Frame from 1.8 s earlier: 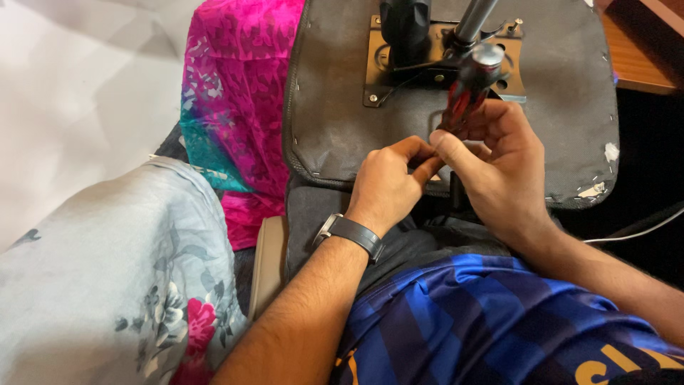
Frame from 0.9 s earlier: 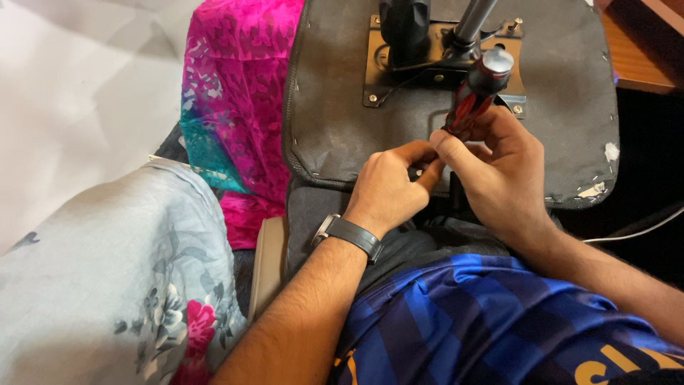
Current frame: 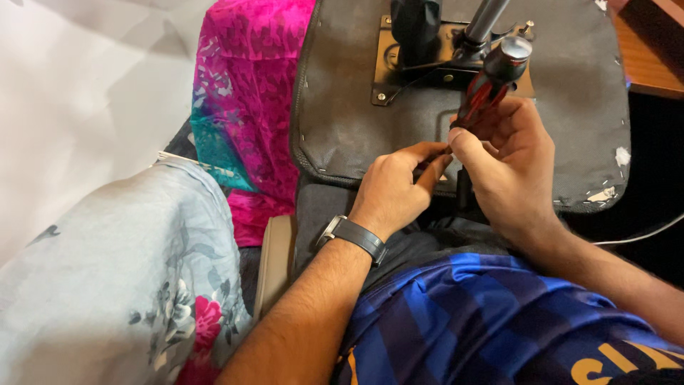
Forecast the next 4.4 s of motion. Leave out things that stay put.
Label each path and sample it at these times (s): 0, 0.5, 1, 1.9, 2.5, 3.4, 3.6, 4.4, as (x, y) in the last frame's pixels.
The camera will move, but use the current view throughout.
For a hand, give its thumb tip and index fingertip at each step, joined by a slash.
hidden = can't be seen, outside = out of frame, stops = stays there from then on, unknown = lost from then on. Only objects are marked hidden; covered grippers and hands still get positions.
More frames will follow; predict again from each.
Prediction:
red and black screwdriver: (481, 101) (477, 100) (481, 103) (491, 110) (496, 111) (494, 113) (495, 113) (488, 115)

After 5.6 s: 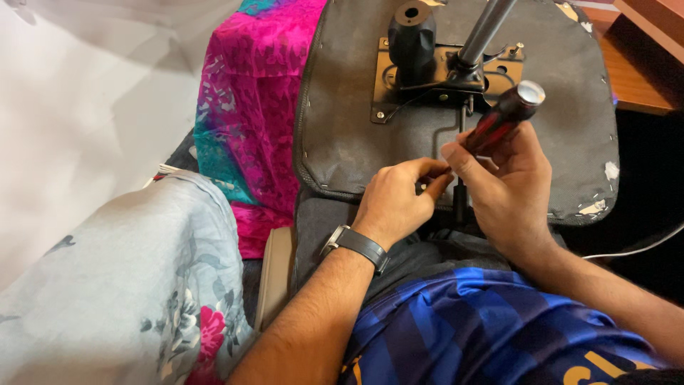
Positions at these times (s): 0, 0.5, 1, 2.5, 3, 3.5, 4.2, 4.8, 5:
red and black screwdriver: (489, 130) (492, 128) (488, 132) (491, 120) (491, 122) (486, 119) (486, 120) (482, 118) (482, 114)
left hand: (450, 178)/(446, 169) (452, 180)/(445, 169) (452, 179)/(435, 177) (449, 175)/(443, 167) (447, 175)/(445, 165) (447, 177)/(444, 168) (446, 177)/(441, 169) (451, 179)/(438, 180) (449, 178)/(438, 174)
right hand: (453, 149)/(474, 132) (463, 154)/(474, 132) (455, 152)/(476, 131) (462, 150)/(475, 117) (459, 151)/(473, 119) (463, 152)/(468, 119) (457, 150)/(469, 121) (457, 149)/(476, 125) (460, 147)/(470, 126)

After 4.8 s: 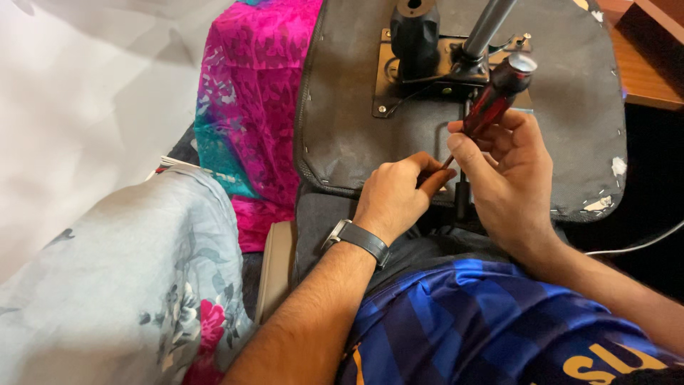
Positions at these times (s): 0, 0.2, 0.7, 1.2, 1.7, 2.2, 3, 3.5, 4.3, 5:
red and black screwdriver: (485, 111) (486, 107) (497, 115) (499, 102) (487, 109) (490, 109) (487, 107) (489, 120) (499, 109) (495, 106)
left hand: (453, 173)/(440, 175) (451, 173)/(440, 168) (449, 173)/(444, 162) (447, 181)/(441, 163) (441, 178)/(442, 162) (443, 175)/(437, 167) (444, 174)/(437, 166) (446, 176)/(437, 171) (444, 177)/(439, 167) (441, 183)/(442, 165)
right hand: (459, 143)/(479, 118) (463, 141)/(473, 119) (462, 139)/(480, 114) (472, 132)/(479, 110) (457, 142)/(479, 115) (465, 141)/(473, 114) (461, 141)/(470, 120) (459, 144)/(476, 120) (474, 136)/(491, 111) (469, 137)/(488, 110)

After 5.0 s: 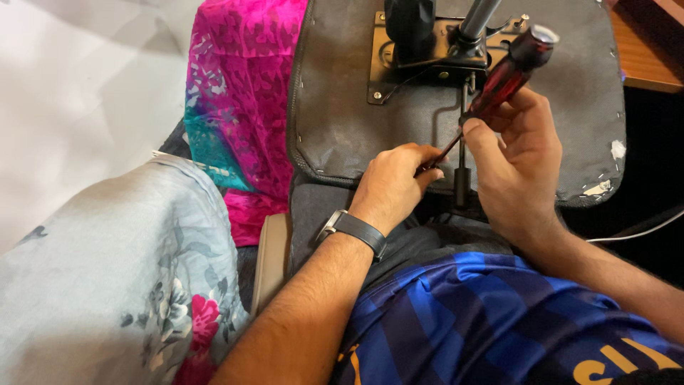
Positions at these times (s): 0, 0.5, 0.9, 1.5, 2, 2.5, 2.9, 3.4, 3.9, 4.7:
red and black screwdriver: (496, 91) (494, 90) (481, 102) (480, 109) (496, 110) (501, 99) (486, 94) (479, 97) (467, 113) (491, 89)
left hand: (440, 174)/(441, 154) (440, 175)/(437, 160) (440, 169)/(440, 159) (445, 169)/(427, 164) (444, 166)/(439, 161) (447, 169)/(440, 159) (440, 164)/(446, 151) (444, 165)/(442, 155) (447, 162)/(442, 152) (441, 179)/(440, 148)
right hand: (468, 124)/(489, 95) (469, 127)/(490, 90) (456, 136)/(473, 108) (454, 136)/(467, 104) (458, 131)/(472, 106) (471, 130)/(495, 107) (458, 133)/(483, 98) (458, 132)/(466, 103) (454, 142)/(477, 114) (466, 127)/(473, 103)

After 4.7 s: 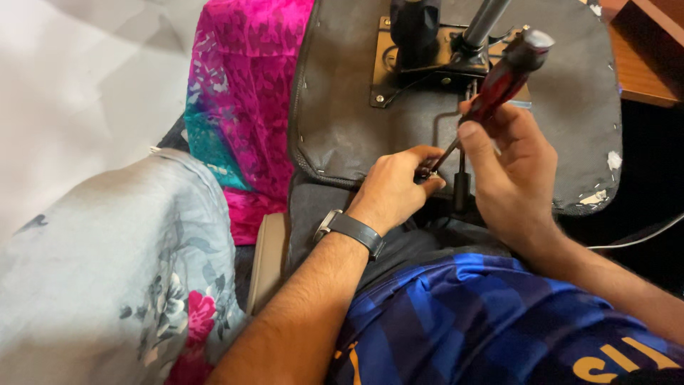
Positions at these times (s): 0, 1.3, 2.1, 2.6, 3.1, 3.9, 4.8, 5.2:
red and black screwdriver: (493, 94) (503, 105) (503, 117) (507, 116) (504, 113) (510, 123) (499, 116) (517, 129)
left hand: (441, 182)/(440, 151) (441, 179)/(428, 165) (448, 176)/(440, 169) (449, 176)/(428, 166) (446, 178)/(428, 172) (444, 173)/(430, 164) (432, 178)/(437, 167) (444, 179)/(431, 168)
right hand: (467, 130)/(474, 107) (476, 128)/(485, 103) (466, 132)/(489, 102) (476, 145)/(485, 106) (467, 137)/(483, 103) (470, 133)/(486, 113) (473, 140)/(498, 107) (477, 143)/(481, 128)

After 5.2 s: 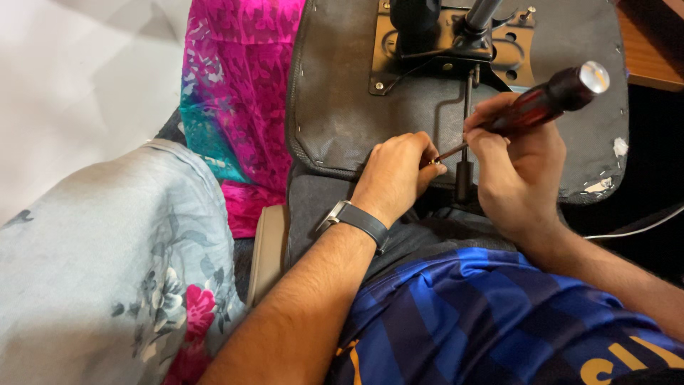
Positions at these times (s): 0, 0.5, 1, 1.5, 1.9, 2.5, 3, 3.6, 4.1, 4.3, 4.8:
red and black screwdriver: (519, 115) (515, 106) (511, 112) (514, 121) (507, 111) (489, 117) (519, 124) (491, 141) (491, 136) (482, 157) (509, 123)
left hand: (444, 169)/(430, 158) (432, 165)/(440, 152) (433, 164)/(443, 151) (440, 165)/(429, 156) (438, 163)/(435, 158) (441, 163)/(435, 156) (434, 165)/(435, 157) (437, 165)/(437, 156) (444, 170)/(427, 161) (441, 165)/(427, 160) (441, 172)/(431, 166)
right hand: (478, 131)/(482, 115) (481, 134)/(495, 95) (468, 129)/(477, 104) (472, 139)/(483, 115) (463, 129)/(481, 96) (457, 140)/(476, 108) (474, 138)/(480, 116) (453, 149)/(456, 128) (449, 148)/(452, 136) (441, 168)/(444, 158) (466, 151)/(468, 130)

